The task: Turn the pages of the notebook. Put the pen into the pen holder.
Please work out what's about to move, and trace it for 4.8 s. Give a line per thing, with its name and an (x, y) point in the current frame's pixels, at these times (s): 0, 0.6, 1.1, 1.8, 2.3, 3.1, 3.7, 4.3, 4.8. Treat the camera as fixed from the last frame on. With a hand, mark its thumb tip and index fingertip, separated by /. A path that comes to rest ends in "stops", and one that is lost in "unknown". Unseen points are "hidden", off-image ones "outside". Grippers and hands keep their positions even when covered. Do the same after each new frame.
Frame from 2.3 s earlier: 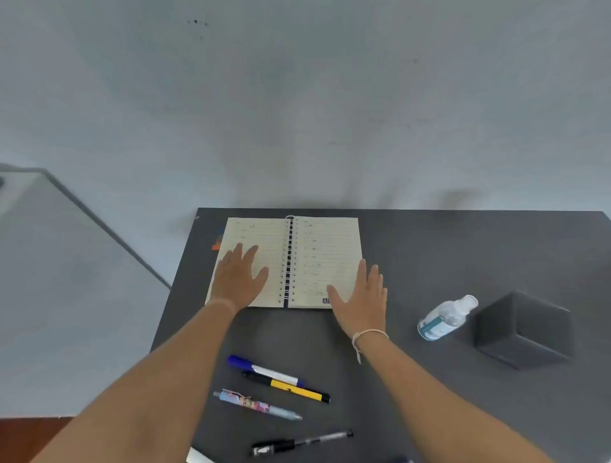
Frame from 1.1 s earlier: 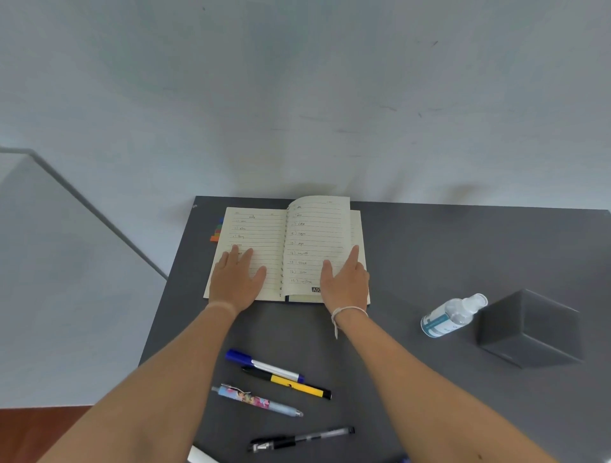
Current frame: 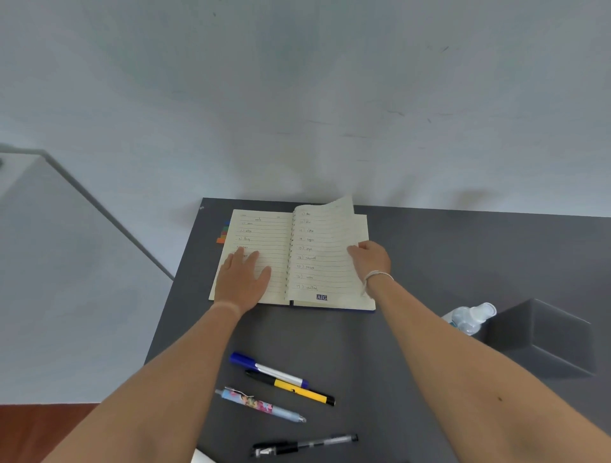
spiral notebook page: (327, 255) (259, 239) (262, 255) stops
light blue patterned pen: (262, 406) (262, 406) (262, 406) (262, 406) (262, 406) (262, 406) (264, 405) (229, 402) (195, 420)
yellow and black pen: (291, 388) (291, 388) (291, 388) (291, 388) (291, 388) (291, 388) (280, 390) (288, 396) (285, 373)
left hand: (266, 267)/(254, 250) (218, 233)/(232, 245) (257, 271)/(250, 244) (266, 290)/(265, 265) (257, 293)/(257, 268) (233, 353)/(233, 327) (230, 403)/(238, 381) (206, 397)/(208, 392) (144, 385)/(161, 392)
right hand: (354, 251)/(361, 255) (280, 238)/(266, 255) (304, 276)/(310, 258) (323, 292)/(326, 267) (324, 295)/(329, 270) (314, 353)/(311, 337) (300, 388)/(301, 384) (303, 396)/(306, 398) (294, 371)/(301, 386)

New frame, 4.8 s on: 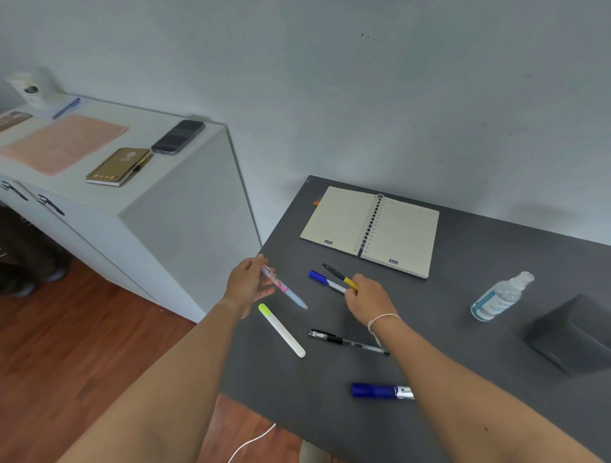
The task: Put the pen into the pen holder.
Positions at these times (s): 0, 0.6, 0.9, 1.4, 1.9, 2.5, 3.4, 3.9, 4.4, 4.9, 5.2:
light blue patterned pen: (284, 288) (257, 300) (264, 292) (309, 248) (518, 178) (602, 287) (592, 303) stops
yellow and black pen: (347, 281) (336, 287) (338, 288) (394, 224) outside outside outside stops
white marker with blue cap: (330, 284) (324, 280) (333, 281) (394, 215) outside outside outside stops
white highlighter with green tip: (282, 330) (284, 333) (267, 339) (317, 254) (525, 188) (607, 293) (586, 312) stops
black and clear gel pen: (347, 342) (347, 342) (347, 342) (347, 342) (347, 342) (347, 342) (347, 342) (347, 342) (347, 342) (361, 341) (394, 328)
thick blue marker: (385, 391) (385, 391) (385, 391) (385, 391) (385, 391) (385, 391) (385, 391) (385, 391) (385, 391) (382, 391) (415, 371)
left hand: (261, 258)/(269, 266) (272, 310)/(265, 314) (272, 301)/(267, 307) (313, 219)/(315, 220) (531, 145)/(533, 137) outside (591, 265)/(601, 253) (509, 243)/(525, 232) (379, 289)/(388, 285) (347, 341)/(351, 337) (380, 330)/(381, 329)
right hand: (353, 289)/(356, 296) (340, 292)/(337, 280) (342, 296)/(344, 293) (388, 224)/(385, 234) outside outside outside outside (427, 344)/(416, 334) (408, 398)/(397, 381) (432, 385)/(429, 379)

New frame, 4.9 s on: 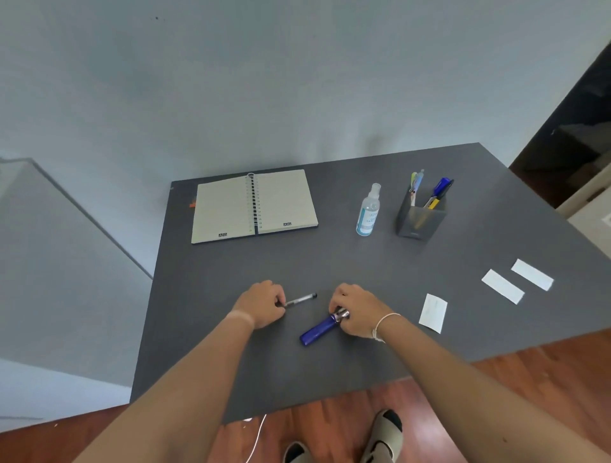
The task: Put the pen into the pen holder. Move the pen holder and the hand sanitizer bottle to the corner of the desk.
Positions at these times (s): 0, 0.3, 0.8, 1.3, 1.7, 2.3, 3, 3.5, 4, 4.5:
black and clear gel pen: (292, 302) (310, 275) (384, 186) (402, 195) (401, 206) (390, 131) stops
thick blue marker: (325, 327) (337, 295) (431, 190) (441, 197) (430, 204) (406, 130) stops
black mesh pen holder: (420, 216) (420, 216) (420, 216) (420, 216) (420, 216) (420, 216) (420, 216) (420, 218) (416, 211) (413, 174)
left hand: (281, 307)/(282, 303) (302, 281)/(302, 280) (383, 184)/(392, 183) (413, 176)/(414, 185) (416, 189)/(423, 196) (405, 201)/(412, 188) (410, 225)/(401, 205) (409, 225)/(393, 204) (411, 216)/(403, 201) (410, 179)/(400, 165)
right hand: (344, 319)/(332, 312) (355, 298)/(351, 294) (456, 187)/(450, 183) (468, 185)/(473, 178) (451, 199)/(452, 194) (452, 199)/(451, 187) (443, 234)/(454, 221) (424, 230)/(437, 209) (425, 218)/(431, 196) (424, 178)/(427, 158)

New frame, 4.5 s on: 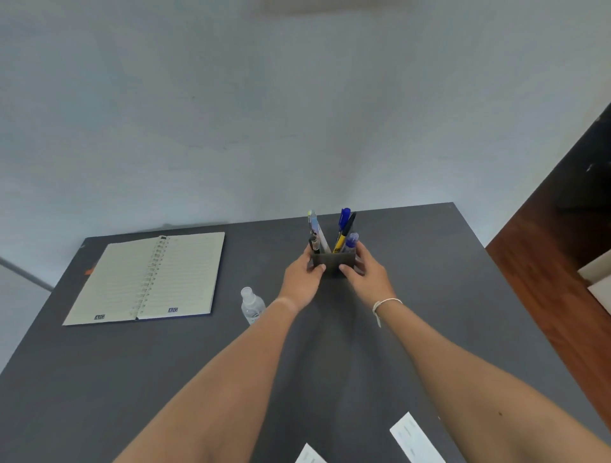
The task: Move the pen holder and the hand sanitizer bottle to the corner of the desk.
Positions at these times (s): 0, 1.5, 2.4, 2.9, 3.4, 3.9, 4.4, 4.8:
black mesh pen holder: (332, 258) (324, 216) stops
hand sanitizer bottle: (252, 306) (252, 306) (252, 306) (252, 306) (254, 313) (258, 305) (327, 263) (365, 231)
left hand: (321, 267)/(317, 244) (314, 222)/(309, 206) (311, 221)/(302, 206) (263, 237)/(266, 226) (203, 309)/(210, 296) (215, 325)/(218, 308) (281, 300)/(281, 277) (323, 286)/(319, 264)
right hand: (341, 266)/(351, 237) (330, 223)/(338, 201) (336, 237)/(345, 213) (295, 282)/(298, 259) (241, 309)/(247, 290) (255, 285)/(254, 285) (329, 233)/(332, 233) (366, 201)/(368, 205)

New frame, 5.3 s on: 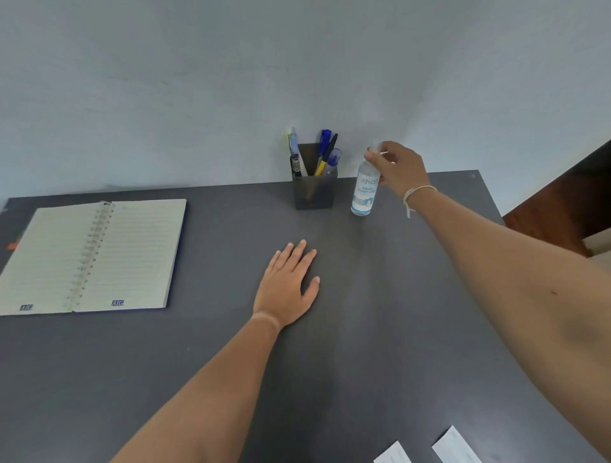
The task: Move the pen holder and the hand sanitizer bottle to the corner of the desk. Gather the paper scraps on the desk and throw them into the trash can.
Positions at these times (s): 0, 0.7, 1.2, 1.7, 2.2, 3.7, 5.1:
hand sanitizer bottle: (367, 184) (360, 169) stops
white paper scrap: outside outside outside outside outside (272, 462) (286, 457)
white paper scrap: (392, 454) (392, 454) (392, 454) (392, 454) (392, 454) outside outside
left hand: (315, 275)/(312, 247) (315, 276)/(312, 247) (315, 276)/(312, 248) (306, 293)/(306, 264) (284, 361)/(284, 326) outside outside
right hand: (366, 152)/(369, 154) (362, 146)/(360, 141) (360, 149)/(365, 140) (373, 209)/(381, 192) (363, 297)/(371, 274) outside/(386, 425) outside

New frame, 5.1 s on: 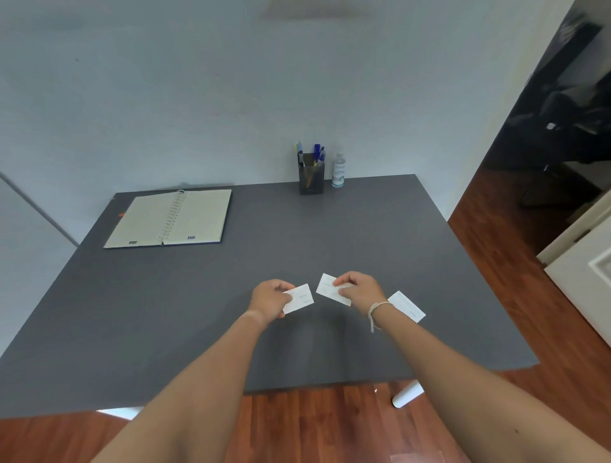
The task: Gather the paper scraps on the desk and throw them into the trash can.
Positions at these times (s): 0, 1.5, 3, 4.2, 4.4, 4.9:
white paper scrap: (298, 299) (327, 302) (321, 299) (354, 294) (364, 288) (383, 273)
white paper scrap: (334, 289) (335, 304) (327, 302) (356, 295) (367, 288) (387, 272)
white paper scrap: (408, 306) (399, 302) (362, 290) (360, 295) (372, 288) (393, 270)
left hand: (286, 300)/(295, 293) (320, 299)/(328, 291) (314, 298)/(322, 289) (348, 293)/(358, 285) (361, 286)/(370, 278) (382, 268)/(392, 258)
right hand: (344, 291)/(333, 285) (404, 305)/(411, 293) (366, 290)/(363, 280) (373, 289)/(369, 281) (389, 289)/(378, 275) (411, 271)/(400, 257)

